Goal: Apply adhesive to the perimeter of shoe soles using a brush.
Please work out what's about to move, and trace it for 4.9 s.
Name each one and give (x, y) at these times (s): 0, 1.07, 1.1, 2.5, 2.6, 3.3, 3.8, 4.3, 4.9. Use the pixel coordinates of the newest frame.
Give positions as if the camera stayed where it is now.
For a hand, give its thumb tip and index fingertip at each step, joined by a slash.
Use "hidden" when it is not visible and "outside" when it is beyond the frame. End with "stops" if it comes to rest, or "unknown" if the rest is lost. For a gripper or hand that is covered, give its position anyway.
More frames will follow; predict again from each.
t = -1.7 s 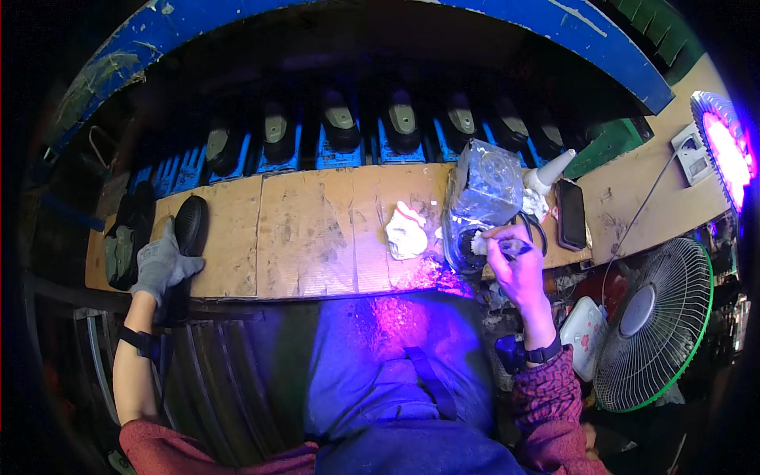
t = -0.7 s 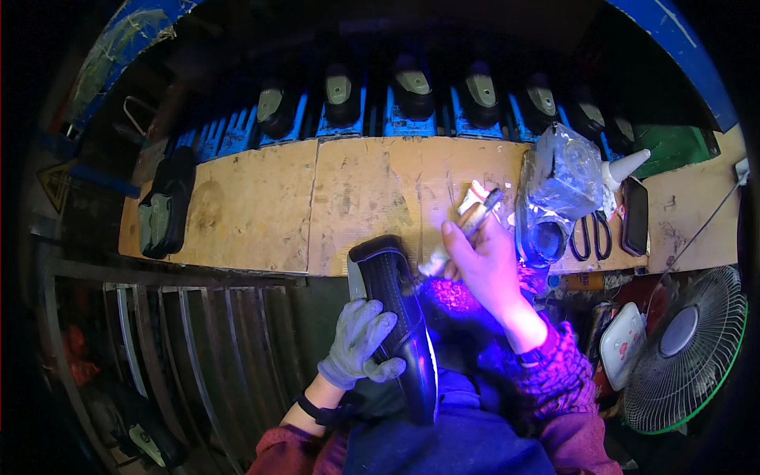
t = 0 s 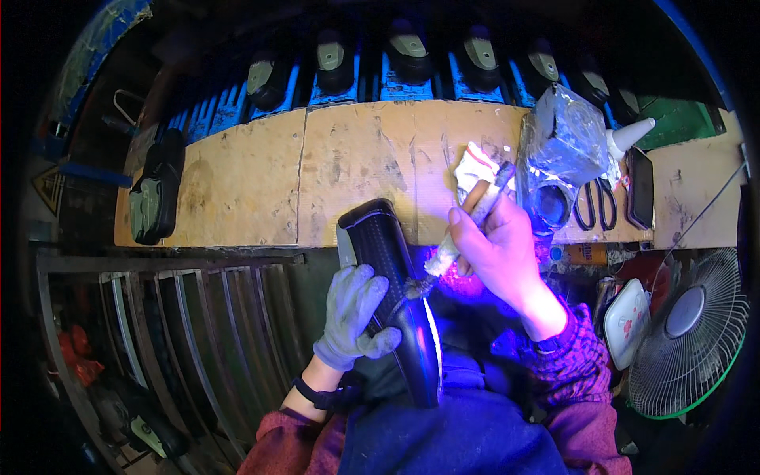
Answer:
glue brush: (461, 232) (559, 404) (567, 401) (578, 206) (598, 211) (455, 150) (454, 203) (449, 341) (490, 207)
black shoe on last: (393, 299) (392, 289) (391, 288) (383, 256) (392, 251) (406, 244) (408, 244) (390, 203) (343, 245)
left hand: (401, 335)/(381, 280) (395, 288)/(362, 224) (395, 292)/(361, 221) (338, 273)/(402, 254) (356, 280)/(400, 259) (382, 270)/(410, 254) (382, 266)/(416, 252) (401, 290)/(364, 234) (367, 272)/(367, 234)
right hand: (446, 216)/(454, 219) (512, 421)/(541, 395) (520, 419)/(548, 391) (577, 197)/(585, 202) (587, 203)/(592, 208) (432, 155)/(457, 167) (434, 195)/(453, 194) (417, 377)/(446, 342) (464, 246)/(451, 225)

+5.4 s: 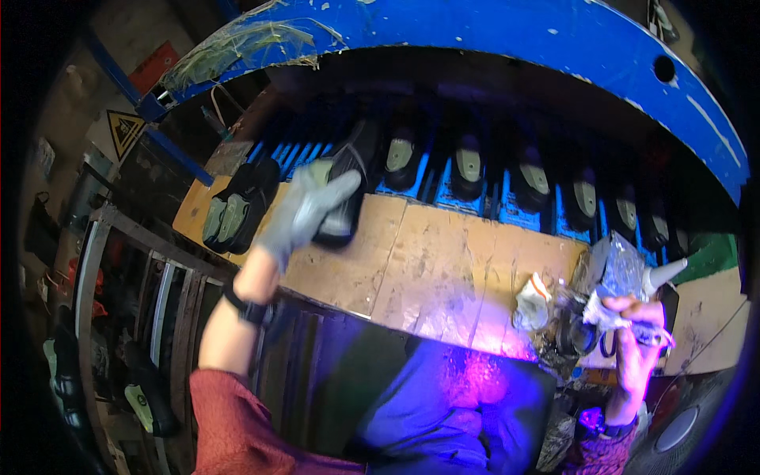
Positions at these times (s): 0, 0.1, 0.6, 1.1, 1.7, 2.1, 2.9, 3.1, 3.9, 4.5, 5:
glue brush: (627, 324) (627, 320) (623, 315) (611, 342) (614, 364) (527, 317) (515, 358) (526, 389) (571, 472) (564, 395) (618, 334)
black shoe on last: (347, 184) (341, 157) (365, 156) stops
black shoe on last: (249, 208) (249, 208) (277, 228) (314, 254) (461, 364) (441, 391) (443, 391) (445, 396) (470, 379) (462, 385) (453, 363)
left hand: (353, 181)/(343, 175) (358, 149)/(328, 147) (300, 165)/(268, 154) (301, 282)/(308, 212) (445, 343)/(442, 327) (424, 412)/(434, 378) (429, 414)/(435, 380) (431, 404)/(439, 370) (454, 416)/(466, 341) (454, 437)/(469, 367) (418, 334)/(454, 336)
right hand: (617, 332)/(627, 315) (620, 329)/(628, 312) (624, 321)/(625, 308) (601, 337)/(606, 334) (610, 354)/(612, 349) (522, 311)/(525, 318) (513, 341)/(515, 347) (523, 374)/(525, 381) (537, 474)/(564, 466) (550, 391)/(569, 382) (612, 325)/(614, 327)

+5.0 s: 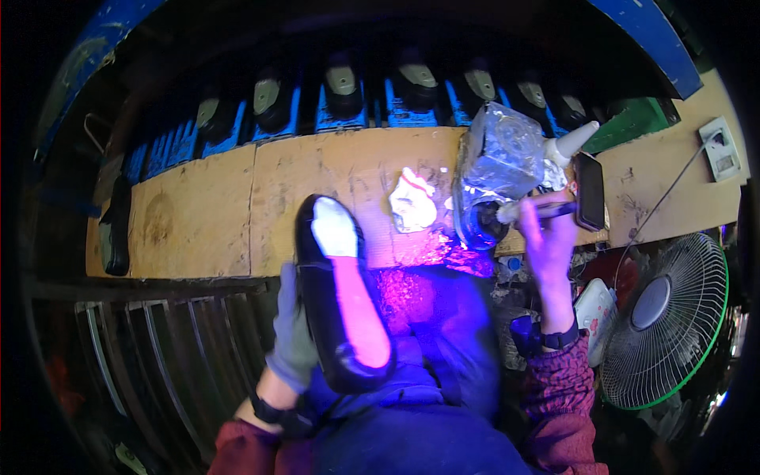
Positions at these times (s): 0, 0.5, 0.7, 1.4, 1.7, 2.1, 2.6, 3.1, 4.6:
glue brush: (532, 211) (480, 271) (398, 205) (400, 238) (394, 285) (347, 415) (370, 238) (406, 300) (418, 115)
black shoe on last: (342, 293) (351, 283) (347, 281) (355, 285) (351, 287) (321, 235) (282, 286) (285, 281) (307, 261)
left hand: (294, 274)/(336, 264) (339, 295)/(356, 281) (337, 296)/(356, 286) (332, 291)/(365, 279) (326, 282)/(372, 280) (350, 329)/(336, 283) (325, 305)/(313, 274) (338, 303)/(301, 250) (337, 322)/(261, 278)
right hand: (521, 203)/(524, 204) (484, 254)/(483, 259) (382, 191)/(399, 205) (376, 230)/(395, 231) (365, 305)/(389, 301) (360, 417)/(354, 386) (345, 274)/(334, 249) (371, 336)/(359, 311) (442, 87)/(432, 104)

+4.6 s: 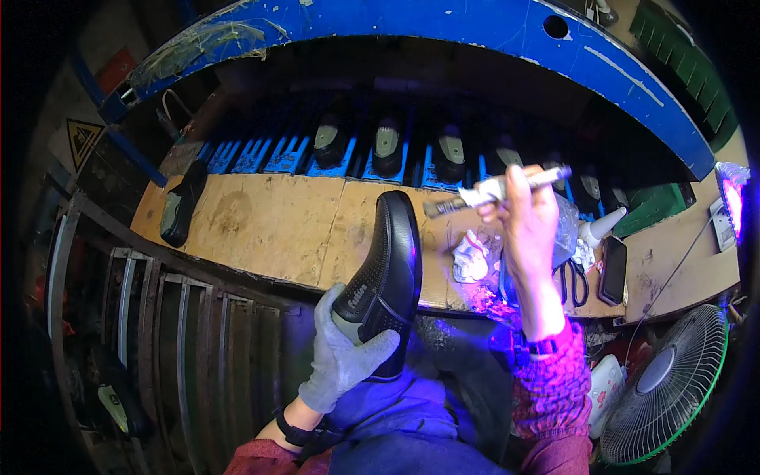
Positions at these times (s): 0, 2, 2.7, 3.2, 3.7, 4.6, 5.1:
glue brush: (496, 190) (551, 272) (546, 284) (499, 292) (444, 238) (486, 373) (506, 403)
black shoe on last: (382, 283) hidden (302, 145) stops
black shoe on last: (182, 204) (182, 204) (310, 185) (395, 340) (393, 346) (395, 344) (398, 337)
left hand: (394, 337)/(338, 286) (279, 228)/(264, 204) (343, 213)/(301, 163) (393, 360)/(386, 317) (395, 386)/(389, 338) (394, 346)/(386, 307) (394, 335)/(396, 301)
right hand: (516, 173)/(506, 184) (544, 268)/(542, 271) (537, 283)/(543, 276) (513, 275)/(509, 280) (441, 224)/(447, 233) (459, 367)/(473, 374) (482, 417)/(493, 395)

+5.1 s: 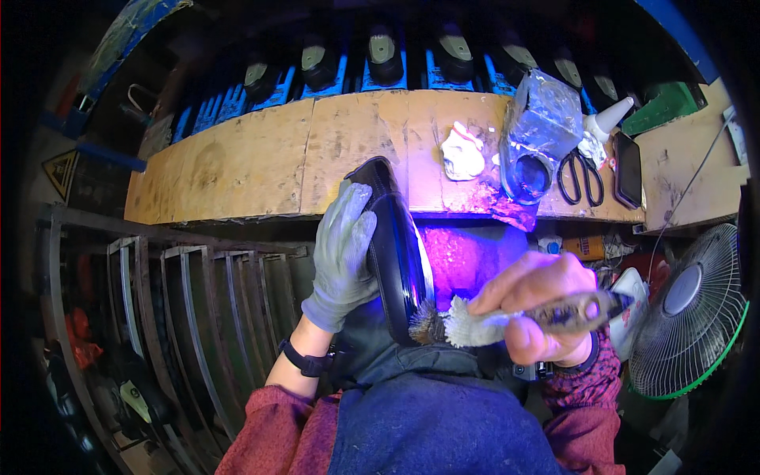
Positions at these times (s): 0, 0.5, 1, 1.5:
glue brush: (522, 321) (557, 213) (501, 198) (478, 191)
black shoe on last: (393, 252) (391, 225) (396, 243) (394, 232)
left hand: (388, 250)/(376, 206) (407, 308)/(392, 211) (409, 297)/(412, 227) (400, 254)/(413, 225)
right hand: (490, 343)/(505, 310) (549, 204)/(559, 187) (480, 200)/(495, 187) (465, 181)/(473, 181)

